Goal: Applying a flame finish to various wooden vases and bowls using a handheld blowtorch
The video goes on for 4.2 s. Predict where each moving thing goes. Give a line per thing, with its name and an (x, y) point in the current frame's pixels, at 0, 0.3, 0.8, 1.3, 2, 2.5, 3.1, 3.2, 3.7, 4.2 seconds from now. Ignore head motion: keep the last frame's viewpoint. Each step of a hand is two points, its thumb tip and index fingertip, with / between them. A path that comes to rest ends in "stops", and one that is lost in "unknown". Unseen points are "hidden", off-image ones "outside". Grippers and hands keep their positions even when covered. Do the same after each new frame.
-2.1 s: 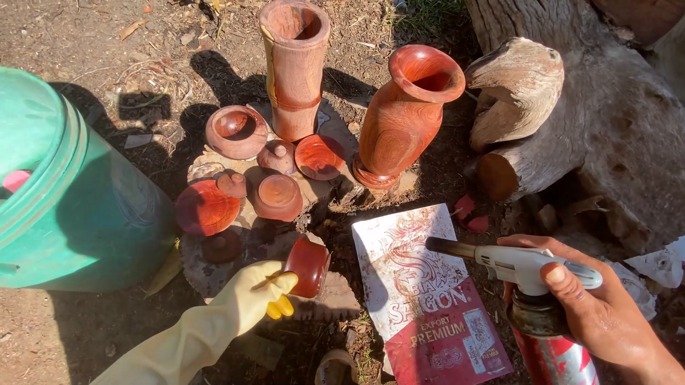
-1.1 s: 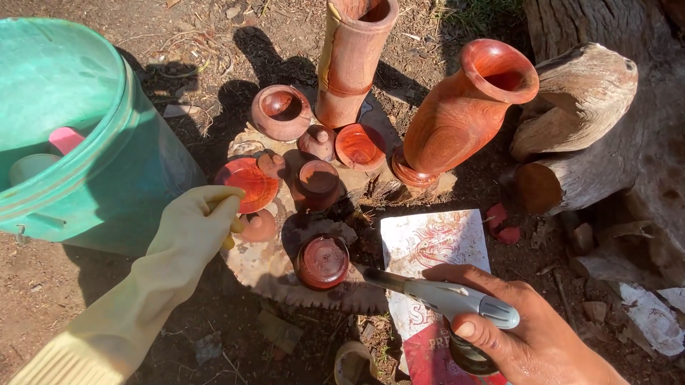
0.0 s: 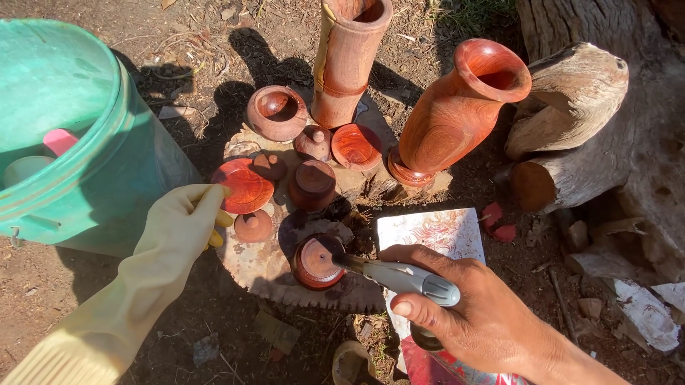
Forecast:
handheld blowtorch with red gas canister: (415, 287) (443, 286) (432, 300) (482, 364) (463, 351) (453, 344) (516, 333) (491, 349) (466, 352) (466, 351)
small dark red wooden cup: (319, 261) (319, 261) (319, 261) (319, 261) (319, 261) (319, 261) (324, 274) stops
left hand: (222, 191)/(231, 200) (225, 192)/(234, 206) (239, 192)/(247, 209) (247, 193)/(263, 195) (274, 216)/(293, 205) (301, 237)/(313, 213) (319, 287)/(311, 229) (312, 261)/(300, 218) (300, 238)/(285, 203) (289, 285)/(349, 252)
right hand: (400, 303)/(380, 264) (433, 298)/(411, 260) (440, 316)/(396, 271) (495, 379)/(456, 325) (475, 367)/(443, 318) (461, 356)/(425, 312) (539, 347)/(498, 301) (512, 359)/(470, 311) (481, 363)/(441, 319) (482, 363)/(437, 322)

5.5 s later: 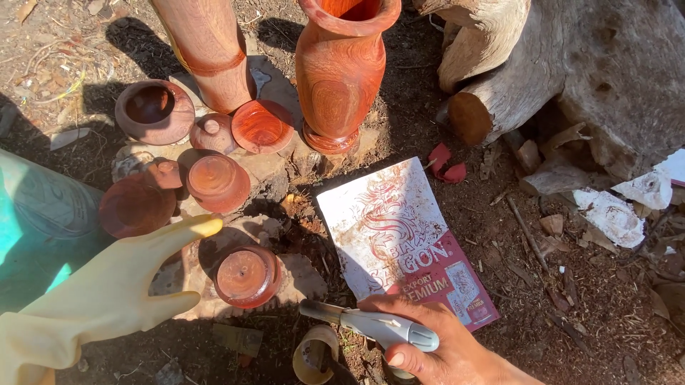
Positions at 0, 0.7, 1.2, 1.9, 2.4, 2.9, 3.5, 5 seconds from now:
handheld blowtorch with red gas canister: (385, 332) (412, 323) (399, 326) (437, 295) (403, 319) (396, 322) (425, 306) (523, 225)
small dark red wooden cup: (247, 277) (247, 277) (247, 277) (248, 282) (243, 281) (243, 281) (246, 279) (169, 229)
left hand: (195, 296)/(220, 221) (219, 302)/(215, 224) (208, 290)/(206, 214) (246, 309)/(272, 234) (203, 284)/(188, 208) (208, 296)/(216, 214) (246, 312)/(259, 229) (156, 168)/(157, 142)
right hand: (394, 343)/(361, 303) (425, 329)/(388, 287) (406, 338)/(376, 295) (454, 304)/(420, 267) (410, 329)/(382, 286) (399, 336)/(371, 295) (435, 317)/(406, 273) (524, 236)/(520, 208)

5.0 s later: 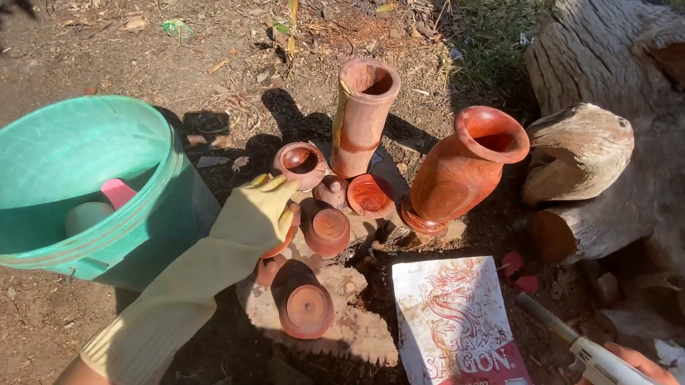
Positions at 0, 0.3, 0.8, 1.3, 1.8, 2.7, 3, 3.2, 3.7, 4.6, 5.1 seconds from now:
handheld blowtorch with red gas canister: (601, 361) outside outside outside outside outside outside outside outside outside outside
round wooden bowl with narrow mouth: (300, 166) (301, 166) (350, 316) (330, 305) (333, 311) (337, 312) (338, 313) (338, 313) (343, 312) (354, 303) (354, 303)
left hand: (290, 207)/(296, 188) (302, 193)/(295, 174) (288, 298)/(284, 269) (306, 271)/(313, 268) (313, 274)/(337, 279) (318, 281)/(330, 280) (319, 280)/(327, 278) (317, 282)/(326, 280) (317, 279)/(329, 278) (286, 280)/(286, 290) (268, 248)/(268, 256)
right hand: (602, 374)/(599, 341) outside/(637, 375) outside/(578, 349) outside/(513, 375) outside/(463, 370) outside/(473, 383) outside/(460, 383) outside/(470, 367) outside outside outside/(467, 378)

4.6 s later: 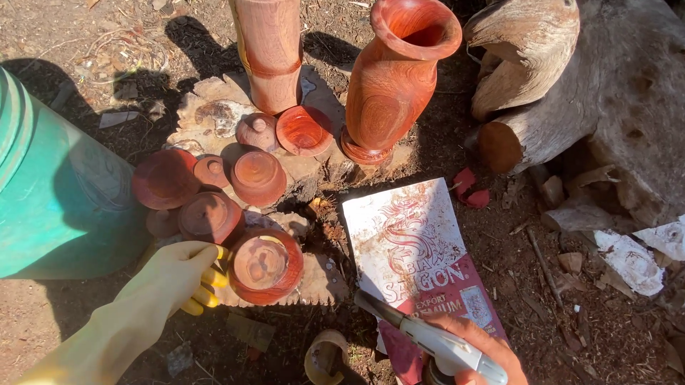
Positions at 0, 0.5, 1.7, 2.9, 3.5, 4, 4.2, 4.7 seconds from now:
handheld blowtorch with red gas canister: (445, 349) (435, 335) (452, 333) (371, 372) (454, 338) (439, 353) (442, 338) (446, 333)
round wooden bowl with narrow mouth: (265, 266) (265, 266) (265, 266) (265, 266) (288, 260) (289, 268) stops
left hand: (213, 244)/(220, 253) (173, 213)/(183, 221) (224, 250)/(251, 202) (257, 219)/(241, 207) (294, 281)/(295, 220) (243, 235)/(246, 192) (266, 275)/(252, 209) (244, 288)/(300, 233)
right hand: (459, 363)/(429, 318) (448, 352)/(418, 305) (464, 346)/(438, 304) outside/(370, 337) (455, 360)/(434, 317) (451, 372)/(416, 326) (457, 356)/(421, 310) (460, 345)/(421, 304)

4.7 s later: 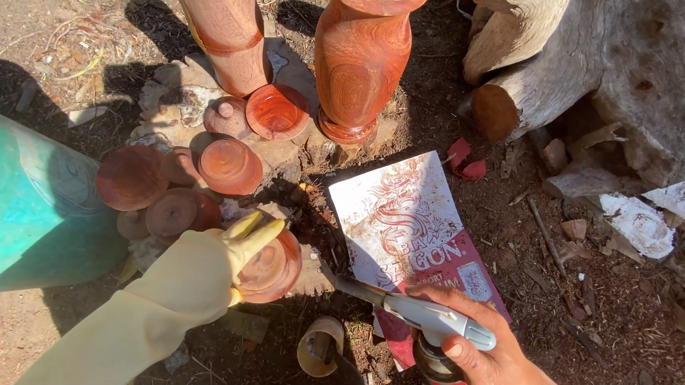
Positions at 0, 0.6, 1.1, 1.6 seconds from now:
handheld blowtorch with red gas canister: (435, 323) (424, 340) (437, 328) (423, 328)
left hand: (223, 287)/(280, 223) (222, 273)/(223, 200) (237, 291)/(284, 222) (174, 267)/(213, 189)
right hand: (448, 338)/(410, 291) (430, 361)/(406, 307) (449, 347)/(444, 297) (436, 349)/(400, 292)

